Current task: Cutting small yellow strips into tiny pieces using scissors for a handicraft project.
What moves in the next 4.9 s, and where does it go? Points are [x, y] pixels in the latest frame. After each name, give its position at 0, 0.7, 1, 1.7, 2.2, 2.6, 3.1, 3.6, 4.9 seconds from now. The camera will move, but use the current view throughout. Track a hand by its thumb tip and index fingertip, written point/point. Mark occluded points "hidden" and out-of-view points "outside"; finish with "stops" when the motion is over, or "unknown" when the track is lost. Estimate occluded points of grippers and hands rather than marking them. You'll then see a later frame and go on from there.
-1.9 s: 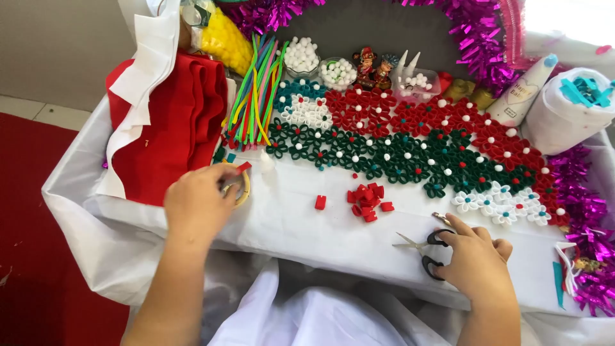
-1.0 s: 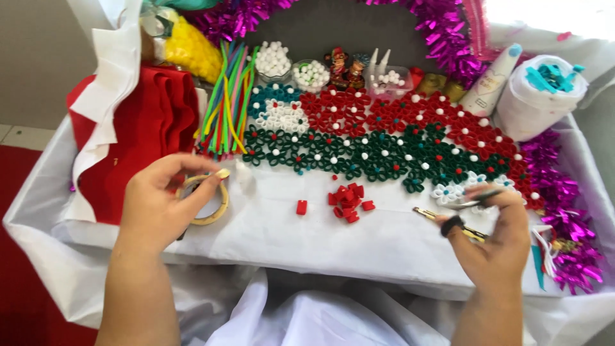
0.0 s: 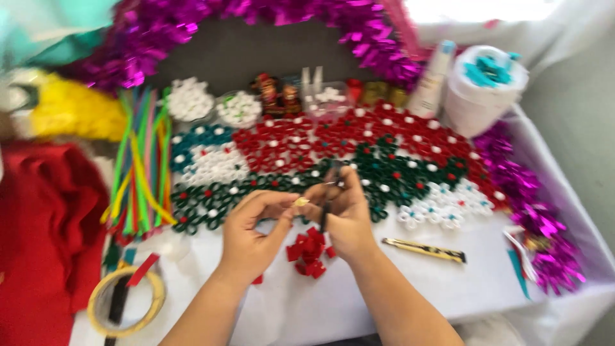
black-handled scissors: [330, 194] [358, 192] [367, 202] [335, 238] [347, 234] [335, 218] [338, 223] [335, 225] [342, 230]
small pale yellow strip: [301, 202] [318, 198] [321, 209] [307, 204] [289, 192] [275, 217] [293, 207] [292, 213] [261, 222]
left hand: [292, 211]/[295, 197] [310, 215]/[302, 187] [310, 207]/[300, 181] [306, 214]/[306, 194] [291, 197]/[294, 189] [293, 208]/[295, 211] [293, 215]/[295, 217] [294, 218]/[297, 218] [282, 226]/[286, 226]
right hand: [300, 207]/[328, 178] [324, 204]/[353, 176] [326, 216]/[365, 180] [307, 234]/[330, 228] [309, 259]/[331, 216] [324, 241]/[348, 230] [332, 246]/[354, 237] [325, 246]/[348, 238] [324, 254]/[360, 244]

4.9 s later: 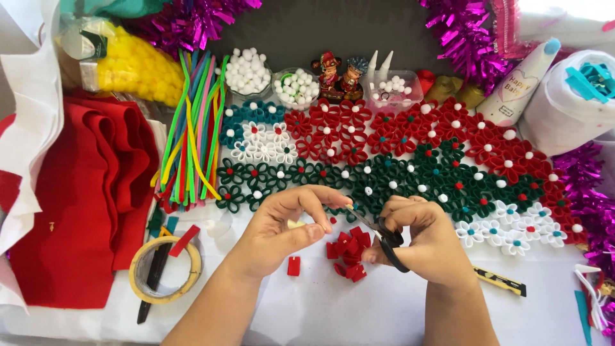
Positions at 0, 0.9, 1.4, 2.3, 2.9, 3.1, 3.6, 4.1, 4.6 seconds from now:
black-handled scissors: [380, 232] [378, 221] [375, 220] [377, 220] [387, 217] [381, 214] stops
small pale yellow strip: [296, 224] [332, 201] [332, 204] [322, 206] [320, 202] [316, 204] [319, 203] [320, 203] [315, 202]
left hand: [321, 229]/[324, 229] [337, 208]/[337, 203] [338, 208]/[339, 208] [339, 210]/[341, 208] [339, 210]/[339, 193] [336, 205]/[340, 203] stops
right hand: [358, 256]/[400, 248] [364, 246]/[402, 238] [374, 233]/[398, 231] [370, 233]/[404, 231] [372, 229]/[413, 228] [371, 230]/[404, 224] [367, 228]/[403, 231] [376, 228]/[407, 234] [365, 230]/[409, 233]

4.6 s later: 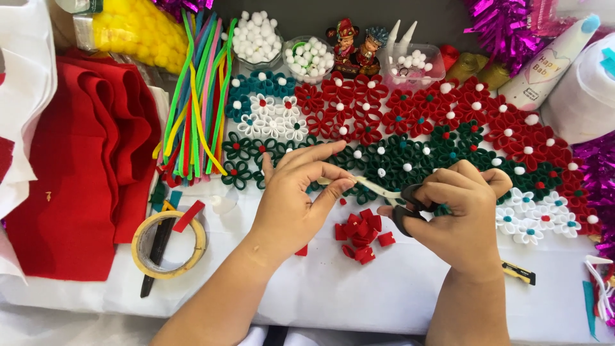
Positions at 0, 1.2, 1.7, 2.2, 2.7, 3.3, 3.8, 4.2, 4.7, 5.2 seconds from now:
black-handled scissors: [396, 198] [399, 215] [429, 227] [410, 220] [413, 223] [400, 213] [404, 216] [384, 213] [384, 215] [395, 216]
small pale yellow strip: [329, 182] [348, 221] [351, 196] [375, 211] [363, 208] [358, 208] [345, 192] [327, 191] [331, 198] [333, 201]
left hand: [351, 183]/[353, 186] [348, 214]/[351, 220] [363, 201]/[378, 196] [368, 219]/[389, 208] [367, 216]/[368, 201] [366, 213]/[350, 152] [354, 201]/[331, 136] [346, 195]/[330, 137] [352, 204]/[341, 141] [354, 206]/[344, 141]
right hand: [379, 212]/[426, 217] [404, 247]/[412, 245] [391, 209]/[397, 195] [381, 210]/[387, 206] [377, 215]/[385, 209] [366, 213]/[374, 211] [368, 216]/[374, 202] [374, 243]/[408, 231] [373, 243]/[408, 234] [381, 237]/[416, 234]

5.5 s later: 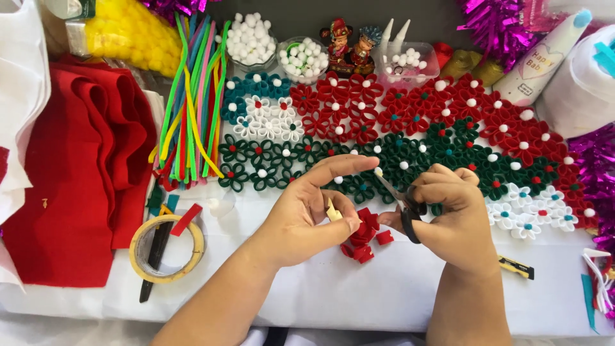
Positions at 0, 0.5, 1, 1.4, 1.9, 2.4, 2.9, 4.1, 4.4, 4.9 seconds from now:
black-handled scissors: [402, 202] [394, 207] [400, 215] [381, 209] [379, 205] [382, 204] [387, 198] [389, 211] [394, 221] [378, 202]
small pale yellow strip: [333, 212] [330, 211] [330, 207] [325, 190] [329, 183] [328, 182] [326, 181] [341, 201] [339, 197] [324, 178]
left hand: [357, 220]/[371, 168] [355, 221]/[368, 178] [353, 216]/[360, 162] [343, 195]/[335, 135] [344, 193]/[327, 139] [345, 192]/[322, 141] [342, 186]/[320, 141] [355, 216]/[361, 172] [355, 210]/[358, 159] [341, 186]/[325, 135]
right hand: [376, 222]/[419, 222] [370, 233]/[400, 233] [407, 256]/[407, 253] [365, 242]/[406, 228] [367, 235]/[402, 224] [366, 228]/[411, 222] [374, 217]/[412, 219] [384, 237]/[400, 241] [378, 242]/[407, 239] [365, 232]/[409, 216]

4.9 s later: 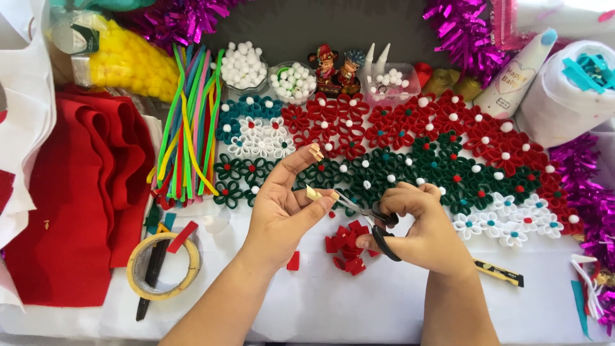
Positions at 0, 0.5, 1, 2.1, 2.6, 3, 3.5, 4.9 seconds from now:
black-handled scissors: [368, 216] [370, 213] [375, 211] [369, 207] [369, 206] [379, 203] [377, 205] [383, 208]
small pale yellow strip: [314, 194] [313, 193] [313, 192] [312, 194] [312, 194] [332, 215] [336, 220] [308, 191]
left hand: [330, 201]/[314, 153] [330, 200]/[312, 157] [329, 199]/[308, 158] [327, 199]/[302, 165] [328, 199]/[302, 165] [350, 229]/[344, 162] [352, 234]/[355, 180] [326, 198]/[304, 139]
right hand: [357, 246]/[398, 229] [356, 243]/[394, 232] [360, 242]/[391, 228] [357, 222]/[388, 223] [357, 221]/[391, 224] [368, 220]/[403, 223] [374, 222]/[397, 226] [364, 227]/[398, 227]

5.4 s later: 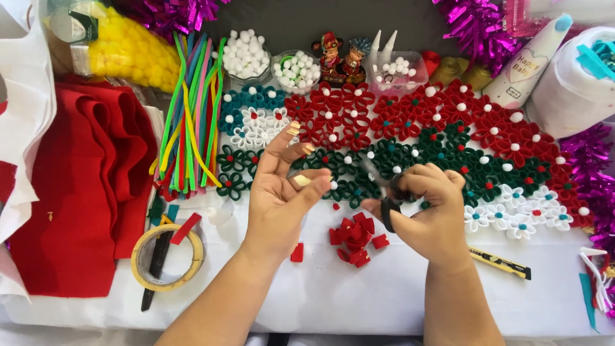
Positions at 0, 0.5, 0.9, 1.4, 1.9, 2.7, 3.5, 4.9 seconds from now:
black-handled scissors: [386, 193] [387, 202] [379, 203] [385, 210] [381, 204] [361, 211] [373, 205] [376, 216]
small pale yellow strip: [302, 180] [326, 197] [339, 199] [342, 195] [321, 197] [300, 199] [301, 206] [315, 215]
left hand: [326, 183]/[294, 131] [345, 201]/[330, 145] [347, 204]/[338, 149] [349, 203]/[326, 142] [340, 198]/[314, 141] [321, 197]/[297, 142] [331, 208]/[316, 132] [339, 223]/[358, 177]
right hand: [364, 209]/[403, 209] [361, 197]/[363, 188] [362, 205]/[374, 204] [360, 208]/[364, 205] [351, 213]/[365, 206] [343, 238]/[383, 229] [358, 225]/[396, 223] [370, 239]/[383, 247]

